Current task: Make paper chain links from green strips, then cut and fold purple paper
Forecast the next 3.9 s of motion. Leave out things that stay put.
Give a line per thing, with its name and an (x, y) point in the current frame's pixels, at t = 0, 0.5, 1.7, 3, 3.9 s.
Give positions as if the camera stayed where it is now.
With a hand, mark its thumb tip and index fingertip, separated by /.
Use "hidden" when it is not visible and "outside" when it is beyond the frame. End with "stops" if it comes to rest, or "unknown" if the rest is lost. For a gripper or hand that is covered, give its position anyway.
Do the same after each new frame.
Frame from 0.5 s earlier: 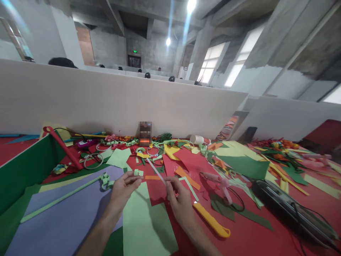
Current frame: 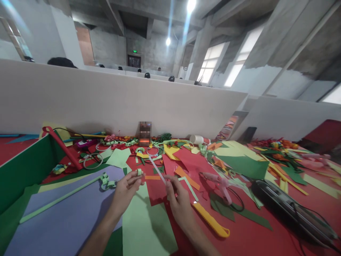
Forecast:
pale pink glue stick: (158, 172) (152, 186) (163, 171) (174, 174) (174, 174)
yellow utility knife: (210, 219) (210, 219) (210, 219) (196, 217) (170, 216)
light green paper chain: (108, 183) (108, 183) (108, 183) (103, 176) (103, 176)
left hand: (143, 178)/(140, 172) (147, 181)/(144, 184) (142, 175)/(141, 180) (147, 194)/(150, 181) (139, 207)/(159, 192)
right hand: (167, 181)/(162, 179) (157, 191)/(151, 189) (170, 178)/(166, 181) (200, 224)/(194, 217) (169, 217)/(164, 207)

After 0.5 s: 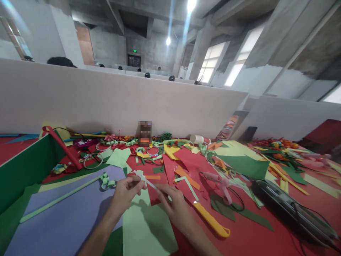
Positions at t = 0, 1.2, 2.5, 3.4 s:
pale pink glue stick: (152, 186) (163, 171) (174, 174) (174, 174)
yellow utility knife: (210, 219) (210, 219) (197, 217) (171, 215)
light green paper chain: (108, 183) (108, 182) (104, 176) (104, 176)
left hand: (147, 181)/(144, 184) (142, 174)/(141, 180) (148, 194)/(151, 180) (139, 207)/(159, 192)
right hand: (157, 191)/(151, 188) (170, 178)/(166, 181) (200, 224)/(194, 216) (170, 217)/(165, 207)

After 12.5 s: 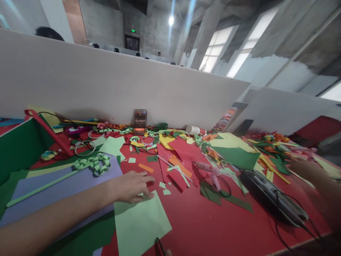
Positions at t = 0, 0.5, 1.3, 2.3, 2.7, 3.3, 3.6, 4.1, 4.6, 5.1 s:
short light green paper strip: hidden (158, 213) (147, 183) (138, 175) (139, 176) (138, 179) (139, 179) (138, 176) (139, 173) (140, 175)
left hand: (144, 198)/(150, 199) (143, 205)/(151, 182) (137, 165)/(143, 162) (137, 173)/(135, 170) (136, 171)/(134, 176) (140, 177)/(137, 184) (140, 178)/(137, 182) (136, 173)/(135, 176) (133, 171)/(136, 169) (132, 170)/(136, 172)

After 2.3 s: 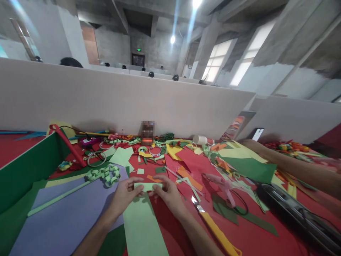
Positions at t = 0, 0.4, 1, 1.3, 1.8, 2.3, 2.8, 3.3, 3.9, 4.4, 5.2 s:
short light green paper strip: (148, 187) (148, 188) (148, 192) (148, 192) (147, 189) (148, 185) (150, 187) (151, 188) (154, 187) (155, 187) (142, 191)
left hand: (146, 185)/(144, 181) (145, 183)/(143, 188) (149, 189)/(146, 197) (149, 190)/(146, 195) (145, 185)/(144, 188) (143, 183)/(145, 181) (142, 182)/(145, 184) (149, 193)/(146, 198) (153, 194)/(152, 200) (152, 192)/(150, 203) (145, 183)/(140, 194)
right hand: (152, 184)/(152, 180) (154, 182)/(152, 186) (150, 186)/(149, 192) (152, 184)/(150, 192) (154, 183)/(153, 188) (158, 184)/(154, 182) (157, 182)/(154, 179) (153, 183)/(152, 183) (148, 187)/(153, 198) (172, 170)/(167, 178) (142, 199)/(143, 198)

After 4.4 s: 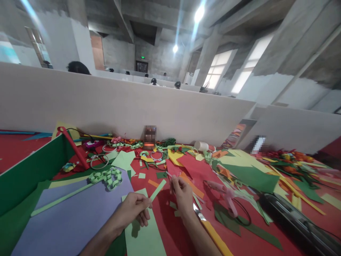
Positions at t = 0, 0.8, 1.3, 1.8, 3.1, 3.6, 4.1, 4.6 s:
short light green paper strip: (156, 192) (143, 195) (153, 198) (151, 203) (152, 193) (151, 189) (152, 188) (148, 200)
left hand: (153, 197)/(151, 208) (147, 187)/(141, 199) (152, 200)/(149, 212) (154, 203)/(154, 212) (153, 194)/(154, 198) (152, 197)/(153, 192) (139, 183)/(139, 178) (143, 194)/(150, 188)
right hand: (173, 175)/(168, 183) (143, 203)/(144, 202) (155, 189)/(154, 199) (153, 192)/(156, 202) (152, 192)/(151, 194) (154, 196)/(149, 195) (156, 189)/(156, 193) (157, 198)/(152, 202)

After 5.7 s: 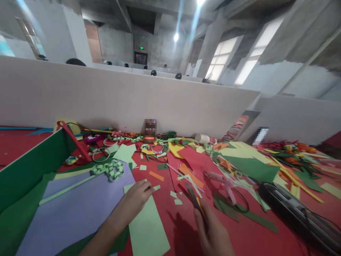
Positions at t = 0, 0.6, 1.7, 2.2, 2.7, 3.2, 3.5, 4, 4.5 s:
yellow utility knife: (198, 204) (173, 204) (161, 199) (165, 204) (165, 205) (166, 206) (172, 206) (195, 202) (195, 202)
left hand: (148, 193)/(158, 192) (150, 193)/(157, 191) (152, 192)/(157, 190) (152, 192)/(157, 189) (151, 192)/(158, 190) (151, 193)/(159, 190) (151, 192)/(158, 190) (147, 183)/(149, 188) (152, 187)/(152, 192)
right hand: (197, 212)/(194, 203) (172, 209)/(168, 192) (172, 217)/(160, 193) (173, 220)/(159, 195) (173, 222)/(159, 197) (173, 223)/(160, 198) (180, 218)/(171, 196) (159, 190)/(154, 187) (155, 185)/(153, 190)

